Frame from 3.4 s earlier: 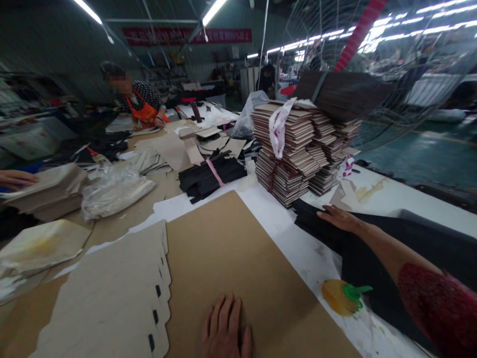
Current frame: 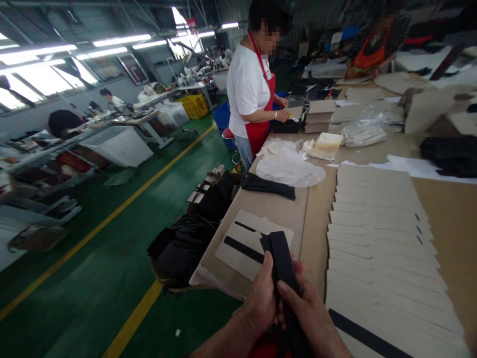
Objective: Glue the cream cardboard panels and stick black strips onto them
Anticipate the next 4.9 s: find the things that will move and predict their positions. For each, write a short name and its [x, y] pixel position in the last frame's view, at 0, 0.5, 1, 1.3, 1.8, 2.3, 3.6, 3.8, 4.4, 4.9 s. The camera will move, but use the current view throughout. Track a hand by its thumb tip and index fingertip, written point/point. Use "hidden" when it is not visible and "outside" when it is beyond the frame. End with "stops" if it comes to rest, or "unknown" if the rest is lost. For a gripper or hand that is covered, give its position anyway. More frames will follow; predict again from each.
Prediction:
bunch of black strips: [285, 283] [261, 274] [235, 261] [230, 265] [199, 232] [214, 251] stops
black strip: hidden hidden hidden [229, 239] [266, 266] [249, 250] [257, 249] [257, 248] [258, 248] [262, 246]
left hand: [268, 252]/[292, 258] [270, 254]/[265, 258] [235, 237]/[243, 239] [232, 240]/[234, 243] [205, 229]/[203, 233] [224, 247]/[233, 242] [227, 251]/[234, 233] stops
right hand: [275, 278]/[273, 273] [277, 256]/[273, 249] [228, 242]/[234, 231] [225, 240]/[226, 242] [269, 230]/[276, 240] [243, 236]/[244, 240] [236, 228]/[237, 229] [236, 228]/[238, 229] [236, 228]/[238, 229] [241, 234]/[243, 230]

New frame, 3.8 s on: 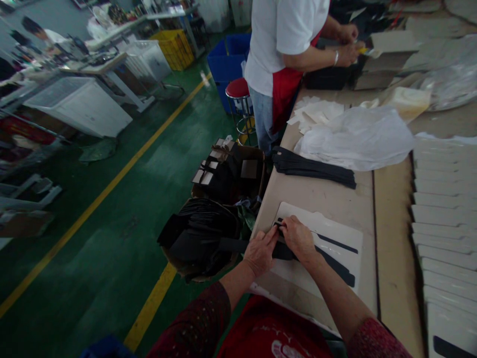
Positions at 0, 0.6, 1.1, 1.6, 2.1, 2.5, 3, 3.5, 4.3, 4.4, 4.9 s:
bunch of black strips: [244, 247] [244, 248] [246, 248] [245, 245] [247, 245] [247, 245] [246, 246] [243, 255] [271, 262] [270, 268] [263, 271]
black strip: [319, 255] [320, 254] [326, 253] [317, 247] [313, 242] [312, 242] [309, 241] [314, 243] [314, 244] [312, 249] [316, 262]
cream cardboard panel with black back: [309, 265] [309, 265] [309, 265] [309, 265] [309, 265] [309, 265] [309, 265] [309, 265] [312, 265] [310, 270] [305, 283]
left hand: [273, 254]/[279, 232] [273, 254]/[279, 232] [271, 253]/[279, 232] [268, 252]/[277, 231] [268, 251]/[278, 231] [268, 250]/[279, 230] [270, 250]/[280, 231] [276, 250]/[292, 234] [265, 271]/[270, 245] [262, 277]/[268, 252] [290, 272]/[286, 266]
right hand: [282, 227]/[283, 227] [283, 226]/[283, 227] [295, 237]/[296, 231] [349, 260]/[350, 260] [349, 251]/[353, 254] [349, 250]/[356, 255] [348, 254]/[345, 254] [337, 262]/[313, 241] [346, 300]/[351, 285] [343, 311]/[348, 296] [330, 282]/[324, 265]

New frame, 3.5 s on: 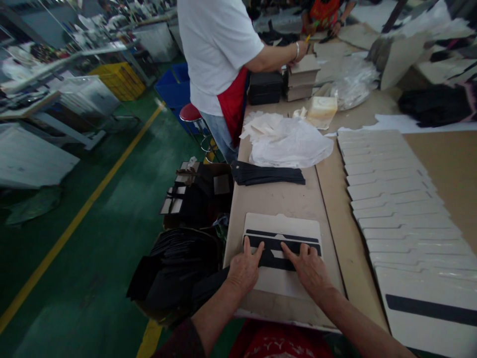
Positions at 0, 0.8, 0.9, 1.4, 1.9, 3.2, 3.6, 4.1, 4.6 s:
bunch of black strips: [218, 282] [248, 279] [247, 286] [232, 295] [253, 309] [268, 301] [267, 297] [217, 255] [219, 248]
black strip: [283, 246] [283, 246] [282, 251] [285, 263] stops
black strip: hidden hidden hidden hidden hidden [277, 269] [283, 267] [290, 232] [275, 230]
cream cardboard panel with black back: [282, 266] [283, 267] [283, 273] [281, 288] stops
left hand: [250, 264]/[262, 243] [243, 291]/[244, 262] [240, 299]/[243, 269] [255, 287]/[255, 280] [284, 295]/[280, 288] [295, 289]/[293, 278] [294, 290]/[288, 281] [245, 242]/[253, 236] [250, 243]/[253, 228]
right hand: [304, 257]/[282, 244] [319, 292]/[320, 275] [319, 304]/[321, 286] [291, 283]/[287, 267] [276, 271]/[270, 255] [284, 269]/[283, 260] [286, 267]/[289, 273] [270, 219]/[273, 225] [255, 218]/[257, 221]

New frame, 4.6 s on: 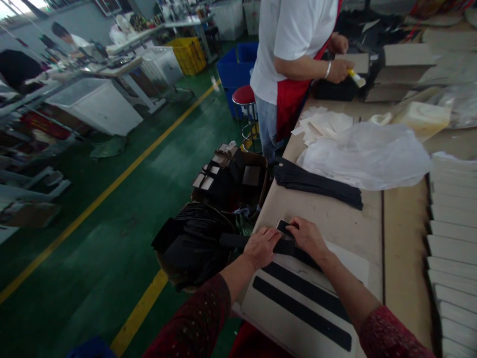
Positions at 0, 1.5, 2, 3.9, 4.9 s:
bunch of black strips: [242, 242] [247, 240] [246, 240] [250, 299] hidden
black strip: [309, 249] [326, 242] [323, 241] [326, 249] [326, 249]
cream cardboard panel with black back: [300, 312] [300, 312] [300, 312] [296, 314] [233, 248]
left hand: [275, 250]/[282, 235] [273, 245]/[282, 234] [272, 245]/[281, 233] [245, 305]/[256, 283] unknown
right hand: [288, 225]/[289, 230] [362, 259]/[368, 261] [359, 258]/[359, 259] unknown

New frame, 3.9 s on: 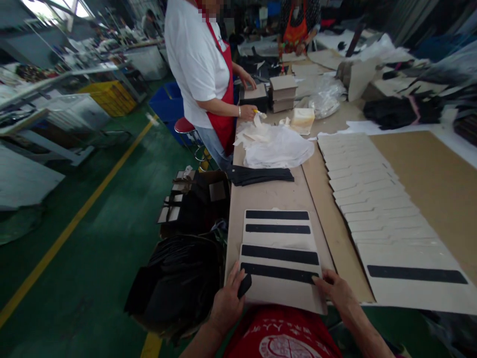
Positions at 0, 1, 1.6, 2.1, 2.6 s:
bunch of black strips: [243, 286] hidden [227, 247] [235, 243] [232, 248]
cream cardboard panel with black back: [280, 275] [210, 244] [283, 230] stops
cream cardboard panel with black back: [277, 230] [277, 230] [277, 230] [279, 247] [280, 246]

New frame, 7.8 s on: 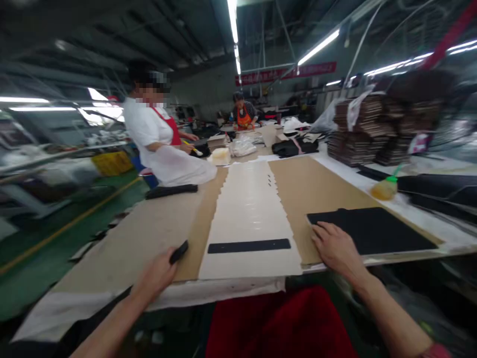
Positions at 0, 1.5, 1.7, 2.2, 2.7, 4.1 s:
bunch of black strips: [175, 256] [196, 308] [197, 312] [192, 311] [205, 284] [211, 251]
cream cardboard panel with black back: [369, 230] [369, 230] [369, 230] [369, 230] [369, 230] [323, 186]
left hand: [171, 263]/[176, 255] [202, 295]/[209, 289] [202, 297]/[209, 292] [200, 295]/[205, 288] [217, 285]/[207, 263] [205, 262]/[213, 246]
right hand: [312, 236]/[310, 229] [297, 282]/[292, 267] [296, 283]/[291, 267] [246, 289]/[244, 268] [247, 279]/[240, 265] [347, 184]/[343, 181]

